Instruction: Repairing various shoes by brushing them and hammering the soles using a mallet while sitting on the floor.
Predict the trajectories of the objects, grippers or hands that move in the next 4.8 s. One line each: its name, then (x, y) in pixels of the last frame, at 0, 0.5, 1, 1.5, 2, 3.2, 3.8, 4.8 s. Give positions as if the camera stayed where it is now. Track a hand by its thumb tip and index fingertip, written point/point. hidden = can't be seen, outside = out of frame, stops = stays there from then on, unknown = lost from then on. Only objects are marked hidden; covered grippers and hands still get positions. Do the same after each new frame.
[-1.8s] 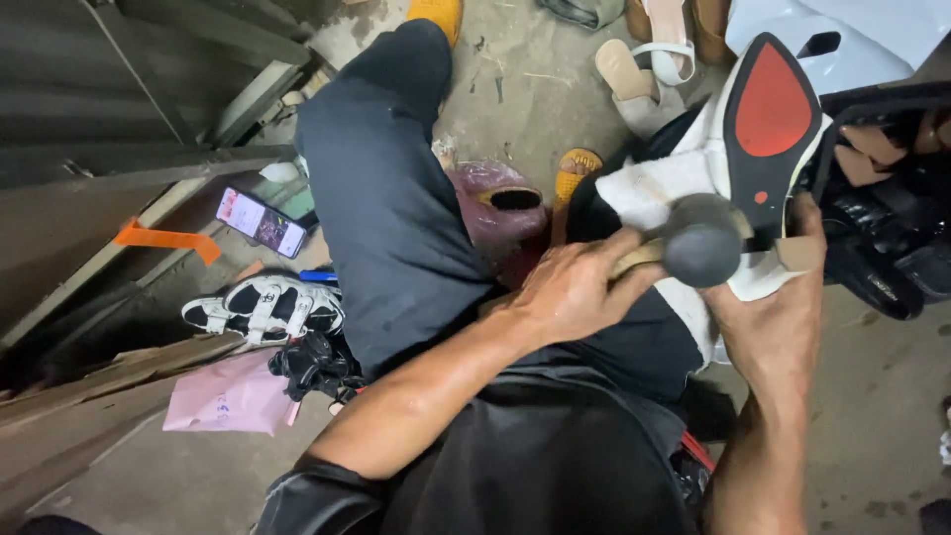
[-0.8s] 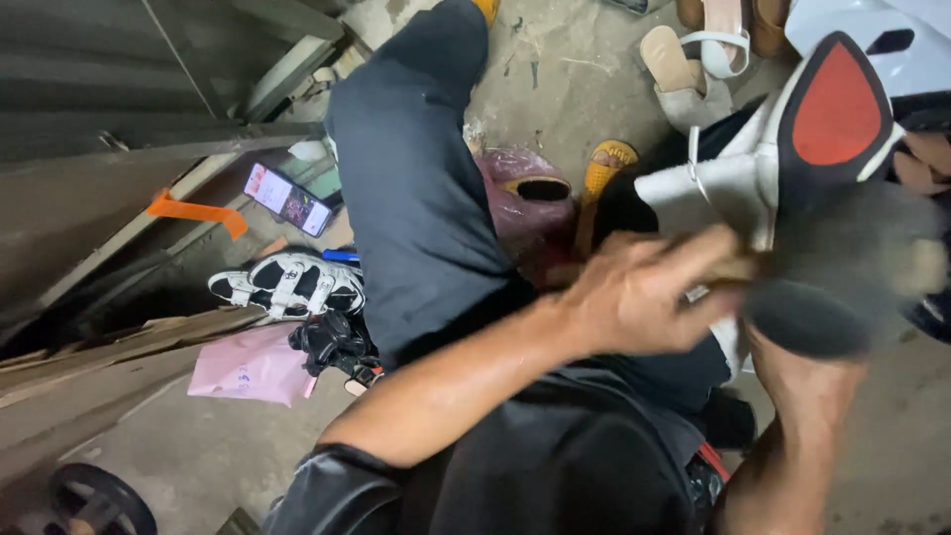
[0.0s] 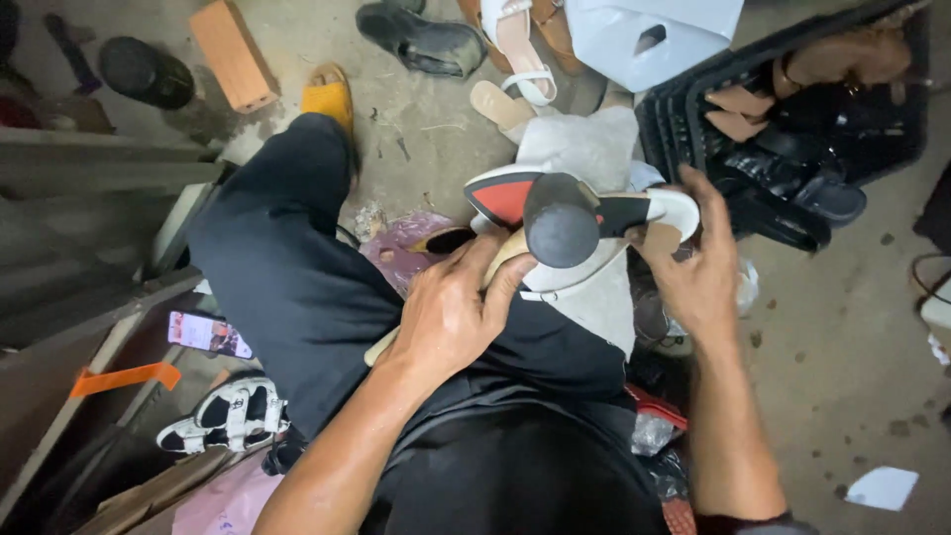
black rubber mallet with wooden handle: (550, 227) (537, 214) (565, 211) (567, 210) (545, 217) (541, 210) (569, 252) (523, 179)
white pointed heel with red and black sole: (602, 211) (584, 246) (601, 237) (607, 235) (595, 235) (671, 221) (641, 205) (657, 248)
left hand: (526, 264)/(511, 247) (512, 253)/(489, 256) (535, 250)/(539, 238) (545, 250)/(525, 245) (526, 258)/(512, 224) (523, 256)/(510, 243) (532, 293)/(524, 273) (506, 229)/(502, 238)
right hand: (633, 233)/(685, 169) (624, 231)/(629, 162) (616, 235)/(637, 163) (620, 229)/(639, 163) (611, 234)/(636, 162) (711, 230)/(750, 193) (692, 245)/(709, 240) (675, 309)/(723, 262)

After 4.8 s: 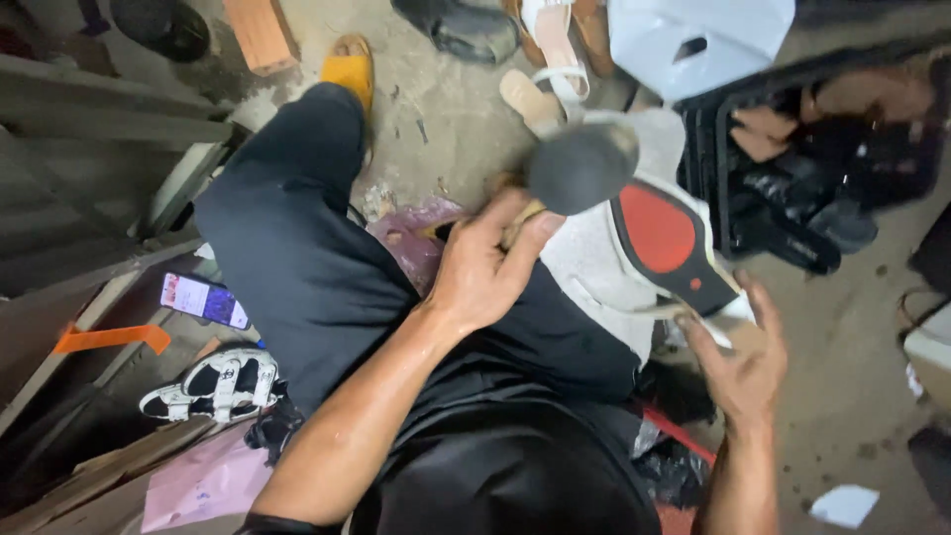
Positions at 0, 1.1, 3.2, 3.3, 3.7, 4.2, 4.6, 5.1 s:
black rubber mallet with wooden handle: (571, 174) (182, 186) hidden hidden hidden hidden hidden hidden
white pointed heel with red and black sole: (678, 259) (667, 157) (774, 219) (774, 230) (755, 202) (694, 174) (657, 171) (659, 209)
yellow wooden shoe brush: (444, 230) (444, 230) (457, 233) (455, 236) (462, 240) (460, 231) (407, 224) (285, 209)
left hand: (548, 222)/(538, 232) (195, 228)/(210, 240) (416, 289)/(416, 296) (417, 287)/(418, 294) (402, 279)/(407, 286) (363, 283)/(371, 290) (334, 301)/(343, 300) (290, 274)/(268, 251)
right hand: (690, 321)/(743, 279) (722, 226)/(656, 219) (794, 281)/(745, 284) (731, 288)/(808, 300) (691, 286)/(786, 279) (713, 251)/(680, 230) (694, 247)/(655, 227) (708, 275)/(659, 248)

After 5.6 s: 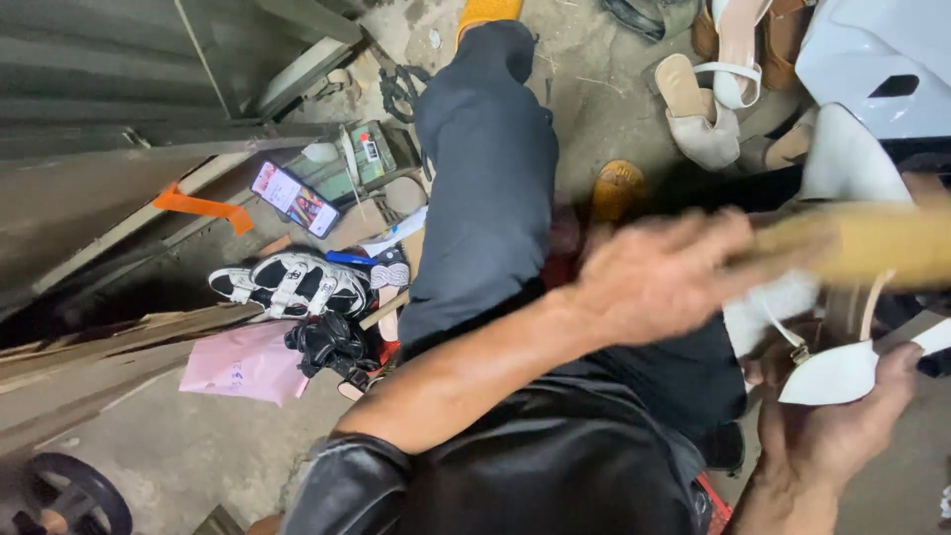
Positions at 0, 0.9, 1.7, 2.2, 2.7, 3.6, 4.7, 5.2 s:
white pointed heel with red and black sole: (850, 275) (856, 281) (879, 326) (884, 311) (878, 321) (887, 329) (879, 306) (851, 286)
yellow wooden shoe brush: (854, 245) (893, 278) (869, 195) (883, 258) (904, 262) (896, 209) (869, 303) (840, 303)
left hand: (731, 257)/(814, 267) (729, 279)/(797, 250) (767, 250)/(811, 201) (741, 272)/(818, 256) (771, 275)/(838, 233) (770, 229)/(797, 227) (771, 338)/(815, 305) (739, 349)/(787, 293)
right hand: (915, 355)/(838, 297) (918, 375)/(870, 311) (949, 409)/(862, 358) (831, 373)/(924, 353) (822, 369)/(932, 354) (839, 368)/(934, 341) (834, 373)/(901, 343) (788, 362)/(871, 343)

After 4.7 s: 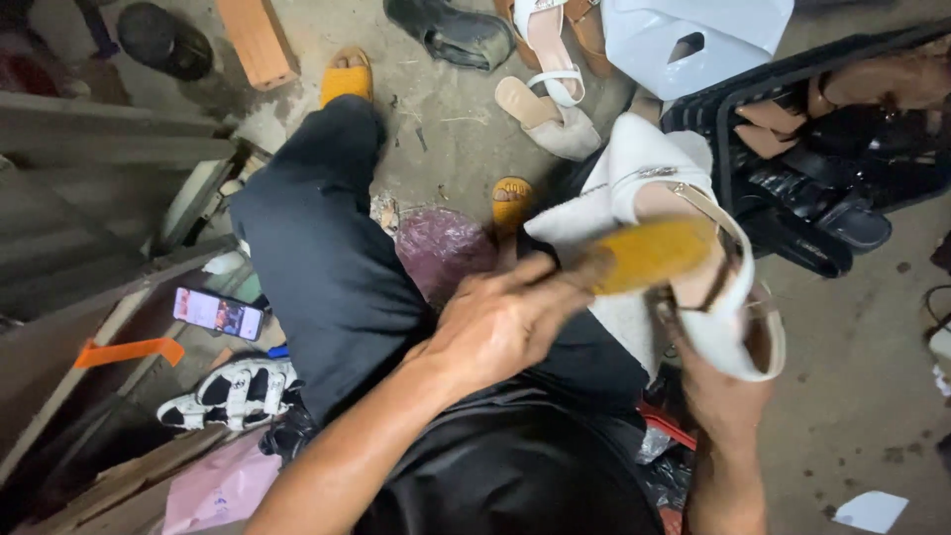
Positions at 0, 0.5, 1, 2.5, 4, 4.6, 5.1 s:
white pointed heel with red and black sole: (691, 245) (663, 236) (669, 242) (668, 256) (634, 240) (621, 280) (607, 265)
yellow wooden shoe brush: (642, 254) (631, 260) (635, 252) (637, 250) (612, 306) (672, 326) (649, 320)
left hand: (584, 310)/(603, 270) (575, 326)/(593, 264) (589, 338)/(604, 267) (586, 315)/(599, 256) (560, 363)/(577, 342) (594, 351)/(629, 337) (554, 345)/(592, 312)
right hand: (677, 316)/(720, 271) (644, 318)/(693, 280) (699, 323)/(710, 276) (630, 388)/(793, 352) (633, 309)/(677, 271) (662, 338)/(662, 253) (650, 322)/(654, 254)

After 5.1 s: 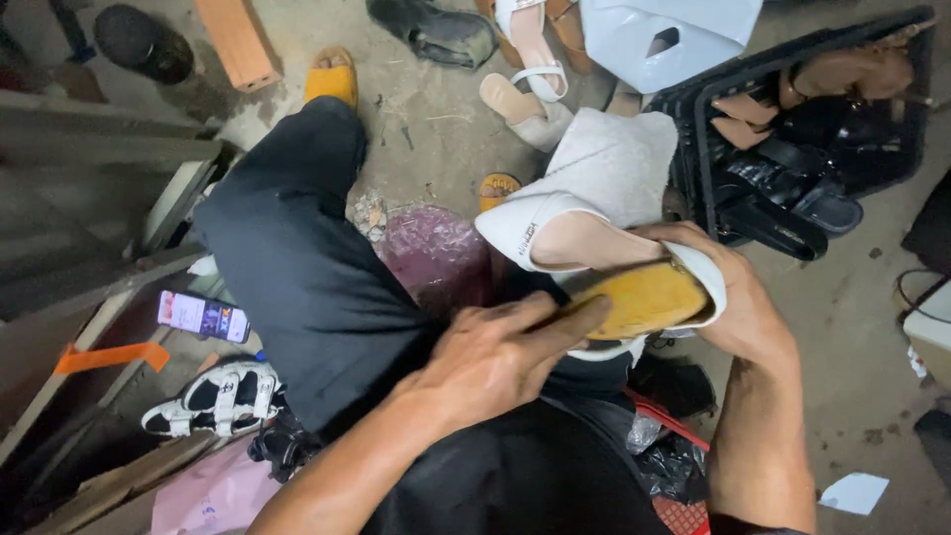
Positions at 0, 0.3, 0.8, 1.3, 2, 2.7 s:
white pointed heel with red and black sole: (594, 253) (599, 264) (558, 276) (557, 267) (567, 262) (567, 258)
yellow wooden shoe brush: (636, 300) (554, 267) (534, 284) (534, 259) (536, 263) (544, 267)
left hand: (546, 330)/(581, 295) (508, 326)/(520, 276) (513, 344)/(518, 302) (526, 313)/(521, 260) (525, 306)/(535, 271) (515, 328)/(529, 312)
right hand: (637, 305)/(639, 241) (624, 316)/(635, 261) (568, 327)/(597, 339) (562, 329)/(580, 341) (567, 318)/(584, 321) (565, 322)/(575, 305)

